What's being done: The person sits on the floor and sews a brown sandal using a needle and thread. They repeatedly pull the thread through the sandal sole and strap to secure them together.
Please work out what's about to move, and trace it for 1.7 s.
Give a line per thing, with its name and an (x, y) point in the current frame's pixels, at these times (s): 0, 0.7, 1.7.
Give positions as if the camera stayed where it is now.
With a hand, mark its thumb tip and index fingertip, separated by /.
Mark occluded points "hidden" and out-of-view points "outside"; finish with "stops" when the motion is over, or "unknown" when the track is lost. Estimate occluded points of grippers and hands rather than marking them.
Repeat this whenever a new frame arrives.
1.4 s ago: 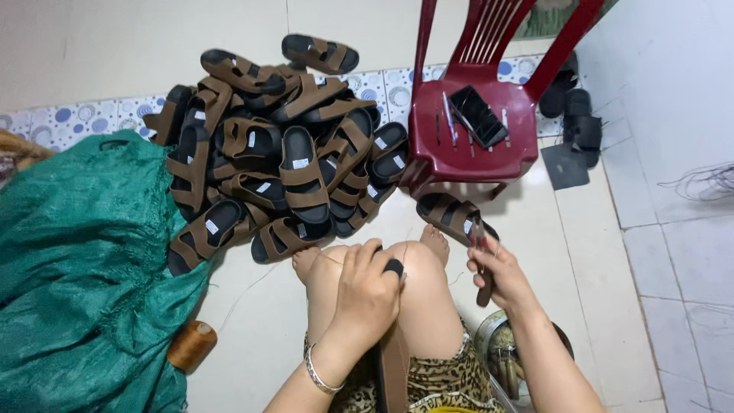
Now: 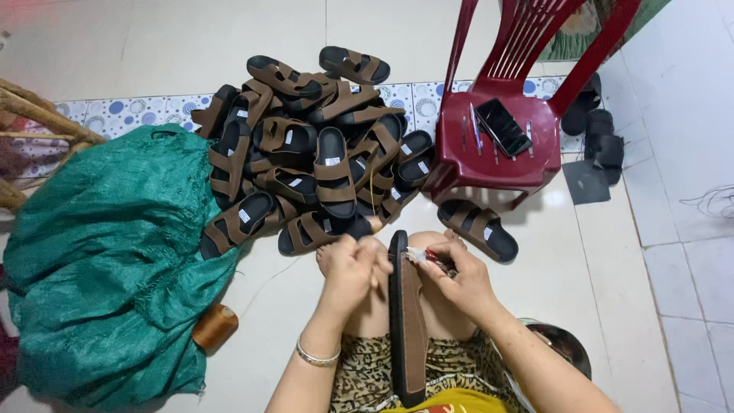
brown sewing thread: (373, 206) hidden (375, 250)
left hand: (378, 239)/(380, 231) (395, 264)/(380, 283) (365, 255)/(368, 271)

